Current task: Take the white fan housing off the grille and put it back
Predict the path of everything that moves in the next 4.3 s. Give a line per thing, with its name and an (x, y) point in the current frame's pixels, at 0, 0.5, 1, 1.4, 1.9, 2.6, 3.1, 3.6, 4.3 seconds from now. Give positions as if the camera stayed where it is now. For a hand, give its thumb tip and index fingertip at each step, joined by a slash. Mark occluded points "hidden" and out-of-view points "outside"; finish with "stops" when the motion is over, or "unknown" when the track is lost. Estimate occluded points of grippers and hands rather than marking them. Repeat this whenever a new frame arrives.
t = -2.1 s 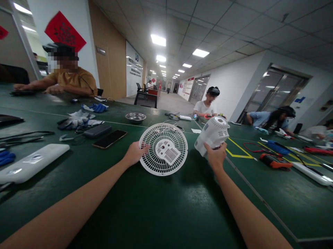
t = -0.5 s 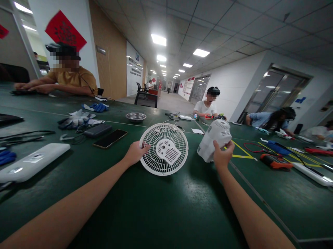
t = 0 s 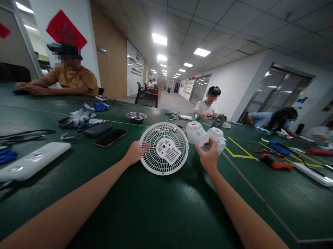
round white fan grille with motor: (164, 149) (163, 149) (163, 149) (163, 149) (165, 150) (160, 164) (159, 164) (160, 164) (160, 168)
small white vented fan housing: (197, 133) (193, 139) (189, 145) (189, 145) (187, 145) (184, 146) (185, 145) (183, 141) (170, 147)
left hand: (151, 145)/(150, 145) (151, 146)/(150, 145) (151, 145)/(150, 145) (151, 145)/(150, 145) (140, 135)/(148, 148) (151, 144)/(151, 149) (153, 144)/(151, 150) (153, 145)/(150, 151) (155, 147)/(160, 142)

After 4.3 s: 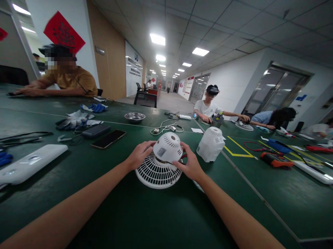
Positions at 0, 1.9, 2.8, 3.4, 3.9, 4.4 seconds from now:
round white fan grille with motor: (159, 169) (159, 175) (161, 171) (162, 173) (162, 172) (161, 169)
small white vented fan housing: (168, 147) (168, 154) stops
left hand: (153, 147)/(159, 142) (162, 165)/(163, 151) (158, 159)/(161, 140) (163, 170)/(165, 139) (163, 170)/(165, 141) (155, 151)/(156, 138)
right hand: (174, 162)/(179, 143) (172, 166)/(175, 144) (173, 171)/(175, 145) (175, 171)/(174, 144) (174, 172)/(172, 147) (175, 170)/(175, 146)

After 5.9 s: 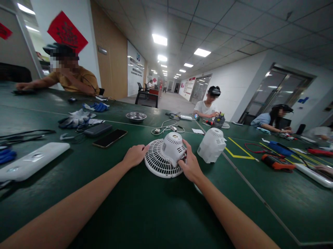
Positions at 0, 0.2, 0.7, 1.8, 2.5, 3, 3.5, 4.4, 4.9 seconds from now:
round white fan grille with motor: (163, 160) (163, 159) (168, 150) (170, 157) (161, 151) stops
small white vented fan housing: (173, 148) (174, 147) (177, 153) (186, 148) (191, 147) (191, 152) stops
large white plastic housing: (212, 145) (212, 145) (212, 145) (212, 145) (212, 145) (212, 144) (209, 140) (198, 137) (206, 134)
left hand: (150, 145)/(146, 155) (150, 145)/(147, 155) (150, 142)/(147, 135) (159, 150)/(157, 151) (152, 147)/(150, 148) stops
right hand: (180, 160)/(184, 140) (175, 161)/(184, 139) (187, 149)/(180, 148) (188, 150)/(195, 140) (188, 155)/(195, 142) (209, 145)/(220, 136) (202, 150)/(213, 147) (191, 147)/(200, 145) (199, 144)/(209, 142)

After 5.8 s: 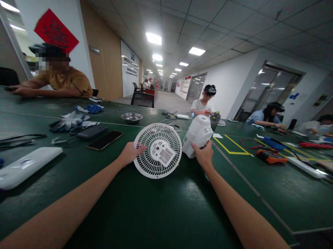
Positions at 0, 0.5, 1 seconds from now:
right hand: (193, 144)/(203, 140) (197, 144)/(208, 141) (202, 140)/(214, 135)

